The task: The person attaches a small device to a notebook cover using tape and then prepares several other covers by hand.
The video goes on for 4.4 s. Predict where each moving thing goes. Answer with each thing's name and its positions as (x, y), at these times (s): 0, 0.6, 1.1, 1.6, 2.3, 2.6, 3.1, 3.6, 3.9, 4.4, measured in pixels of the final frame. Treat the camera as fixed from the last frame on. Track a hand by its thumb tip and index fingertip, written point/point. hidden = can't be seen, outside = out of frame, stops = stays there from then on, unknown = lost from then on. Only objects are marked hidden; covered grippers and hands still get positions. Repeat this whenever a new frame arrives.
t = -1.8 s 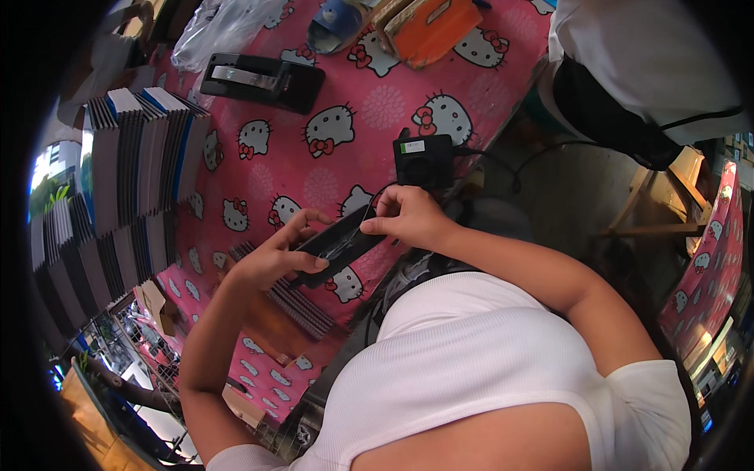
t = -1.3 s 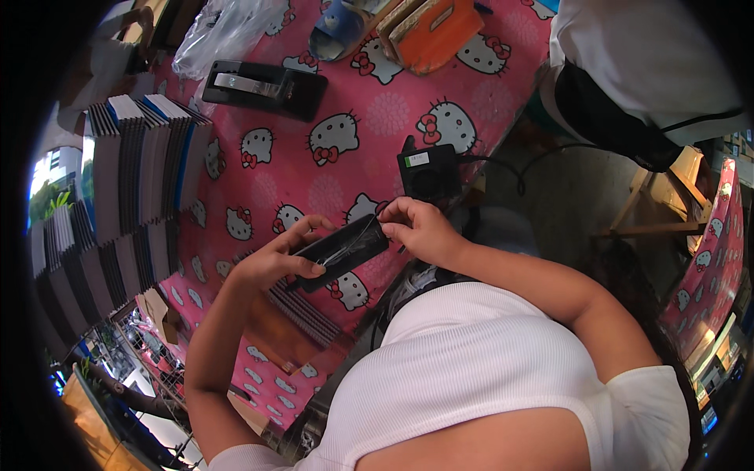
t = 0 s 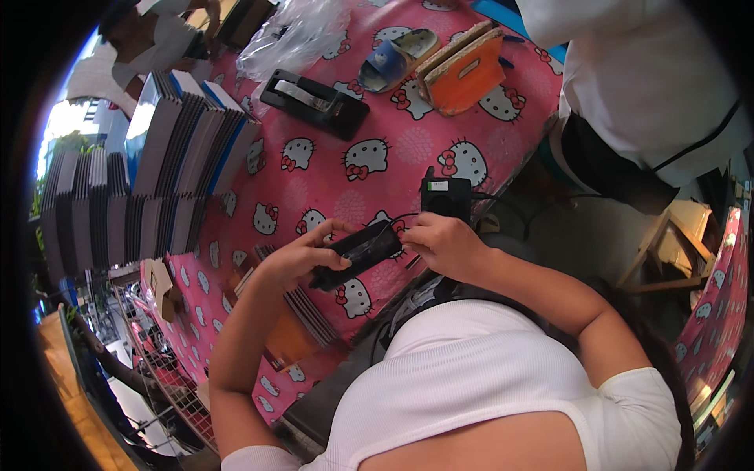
left hand: (346, 261)/(354, 229) (357, 261)/(364, 233) (359, 254)/(363, 229) (359, 254)/(361, 227) (366, 251)/(355, 215) (363, 248)/(342, 218) (378, 262)/(351, 222) (375, 259)/(353, 223) (378, 259)/(348, 222) (375, 239)/(358, 223)
right hand: (413, 246)/(407, 239) (401, 250)/(390, 243) (392, 256)/(384, 249) (381, 248)/(378, 244) (376, 250)/(370, 243) (378, 249)/(374, 241) (382, 239)/(376, 234) (376, 241)/(374, 235) (378, 239)/(372, 231) (378, 231)/(371, 223)

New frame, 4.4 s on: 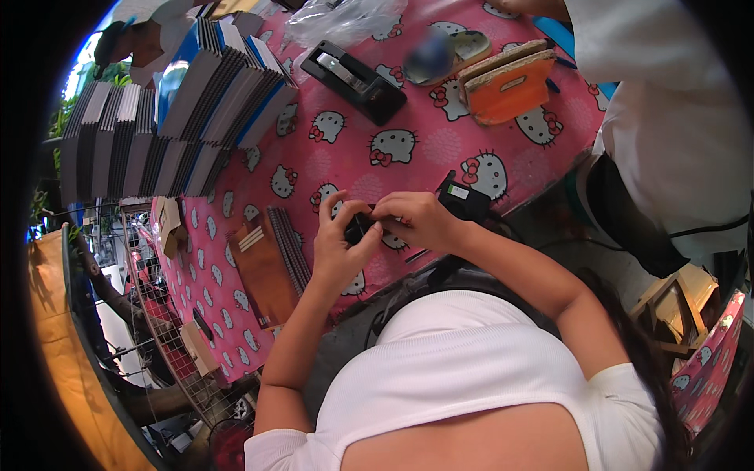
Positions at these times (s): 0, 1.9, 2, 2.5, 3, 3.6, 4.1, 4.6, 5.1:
strip of clear tape: hidden hidden hidden hidden hidden (391, 125) (406, 130) (377, 75) (368, 78)
left hand: (380, 229)/(367, 211) (370, 222)/(363, 211) (374, 220)/(366, 208) (378, 221)/(371, 211) (390, 222)/(372, 205) (352, 106)/(365, 113) (389, 94)/(393, 105) (358, 73)/(371, 92) (349, 57)/(327, 52)
right hand: (384, 222)/(379, 213) (374, 123)/(381, 114) (364, 78)/(380, 74) (350, 86)/(371, 82) (361, 80)/(377, 75) (412, 123)/(421, 124) (419, 132)/(425, 134) (388, 81)/(393, 80) (382, 82)/(384, 79)

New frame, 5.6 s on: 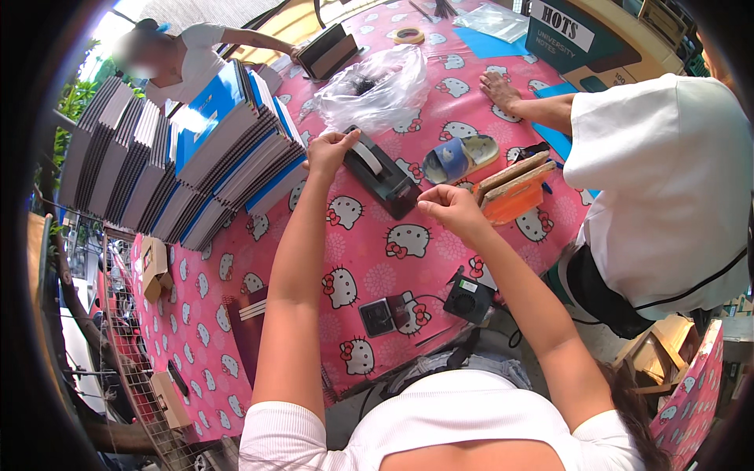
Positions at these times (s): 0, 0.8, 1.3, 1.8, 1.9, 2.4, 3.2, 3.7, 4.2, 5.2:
strip of clear tape: (406, 192) (401, 194) (406, 192) (402, 185) (397, 191) (400, 192) (395, 182) (400, 192) (404, 224) (413, 305)
left hand: (357, 131)/(346, 140) (365, 133)/(349, 137) (376, 144)/(354, 130) (386, 149)/(364, 139) (384, 151)/(362, 139) (375, 147)/(356, 138) (391, 161)/(355, 137) (397, 178)/(352, 137) (399, 178)/(354, 132) (386, 348)/(395, 272)
right hand: (419, 204)/(420, 203) (409, 202)/(413, 203) (413, 197)/(416, 200) (404, 192)/(415, 201) (405, 195)/(413, 201) (405, 199)/(408, 199) (399, 185)/(407, 197) (402, 194)/(408, 195) (413, 200)/(421, 193) (418, 303)/(415, 307)

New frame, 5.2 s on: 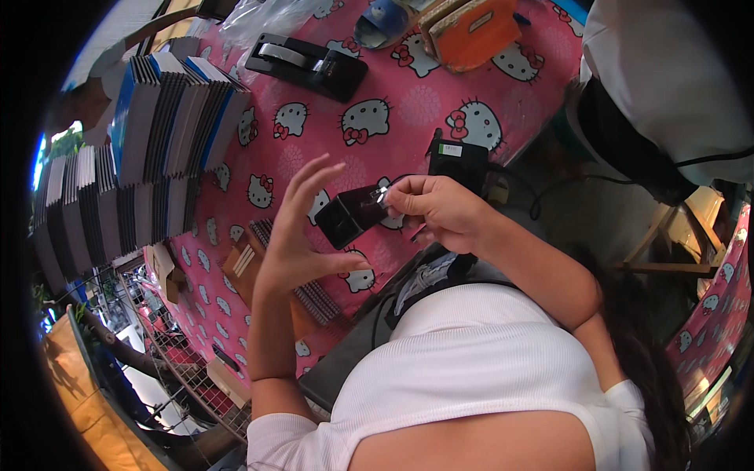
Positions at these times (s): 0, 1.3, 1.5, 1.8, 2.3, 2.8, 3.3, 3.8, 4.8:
black rectangular device with cable: (350, 215) (348, 221) (348, 221) (346, 220) (349, 219) (351, 221) (353, 221) (355, 220) (378, 221)
strip of clear tape: (383, 195) (361, 201) (359, 203) (357, 205) (363, 212) (364, 218) (368, 224) (376, 228) hidden
left hand: (363, 260)/(337, 164) (358, 238)/(351, 191) (359, 235)/(351, 193) (362, 232)/(349, 192) (363, 234)/(351, 197) (363, 236)/(352, 199) (367, 242)/(352, 196) (369, 243)/(352, 198) (388, 224)/(365, 202)
right hand: (388, 191)/(388, 198) (362, 193)/(366, 200) (361, 198)/(366, 204) (354, 199)/(366, 204) (364, 211)/(380, 201) (365, 220)/(394, 227) (370, 230)/(398, 226) (386, 236)/(399, 224) (410, 223)/(396, 204)

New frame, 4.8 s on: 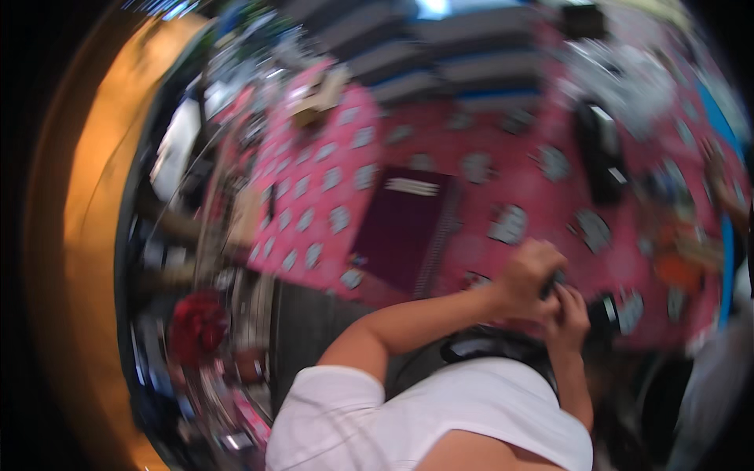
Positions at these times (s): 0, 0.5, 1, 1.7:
black rectangular device with cable: (550, 284) (576, 257) (580, 255) (549, 268)
left hand: (553, 292)/(562, 267) (572, 285)/(578, 255) (575, 289)/(582, 258) (553, 278)/(561, 256)
right hand: (552, 303)/(559, 284) (577, 275)/(579, 269) (573, 276)/(579, 270) (555, 281)/(558, 278)

